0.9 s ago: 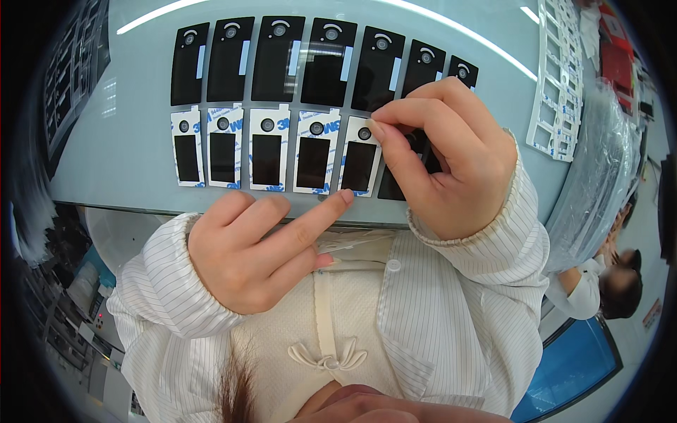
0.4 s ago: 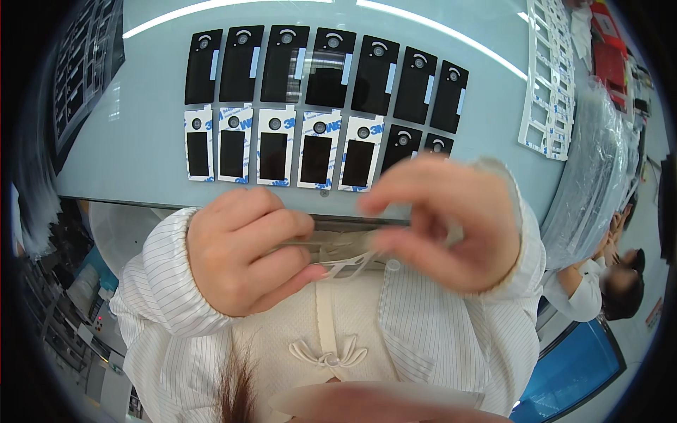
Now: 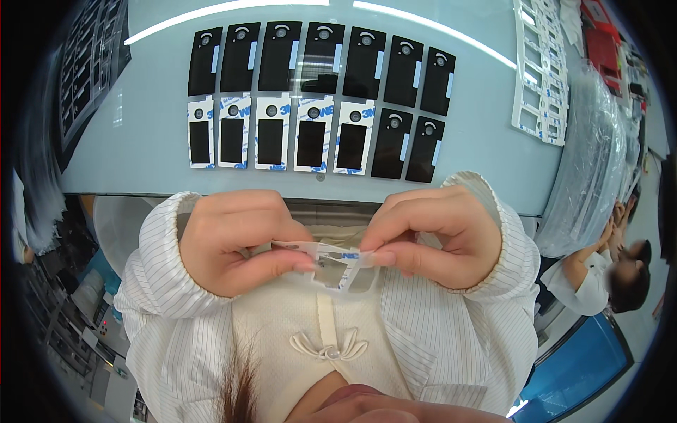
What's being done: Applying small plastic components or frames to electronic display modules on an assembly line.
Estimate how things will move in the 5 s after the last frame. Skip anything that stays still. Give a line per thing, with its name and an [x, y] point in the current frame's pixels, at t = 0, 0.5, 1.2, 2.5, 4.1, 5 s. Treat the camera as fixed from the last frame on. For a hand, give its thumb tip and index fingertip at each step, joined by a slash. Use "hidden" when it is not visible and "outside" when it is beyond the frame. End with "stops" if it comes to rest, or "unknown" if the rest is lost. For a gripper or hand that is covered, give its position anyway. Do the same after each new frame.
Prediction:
translucent die-cut backing sheet: [333, 269] [338, 279] [346, 293] [381, 247] [370, 228] [371, 229]
white 3M adhesive frame: [342, 265] [344, 268] [359, 289] [440, 171] [387, 154] [388, 153]
left hand: [304, 271]/[303, 252] [312, 283]/[316, 266] [317, 287]/[327, 272] [327, 254]/[326, 250] [321, 234]/[314, 228] [321, 237]/[314, 230]
right hand: [373, 257]/[367, 249] [363, 251]/[341, 242] [350, 262]/[336, 243] [484, 150]/[487, 132] [414, 131]/[413, 120] [415, 127]/[415, 117]

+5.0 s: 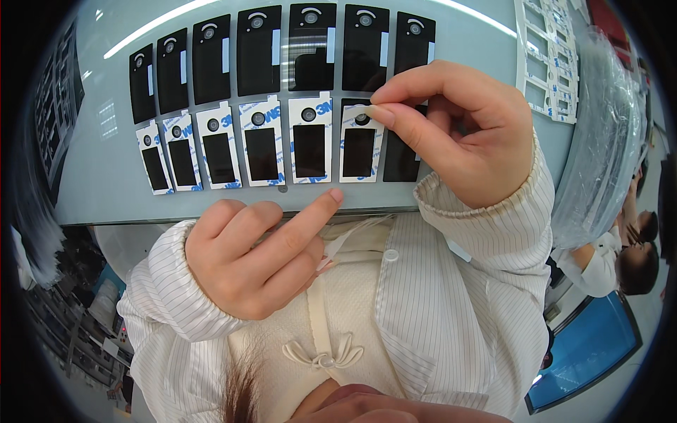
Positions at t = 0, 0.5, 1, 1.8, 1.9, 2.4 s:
left hand: [298, 246]/[286, 242] [312, 243]/[285, 238] [304, 236]/[298, 223] [311, 241]/[306, 214] [312, 241]/[307, 214] [309, 243]/[288, 238]
right hand: [390, 113]/[388, 100] [391, 114]/[388, 101] [392, 112]/[388, 97] [388, 105]/[389, 96] [389, 105]/[388, 96] [421, 141]/[390, 110]

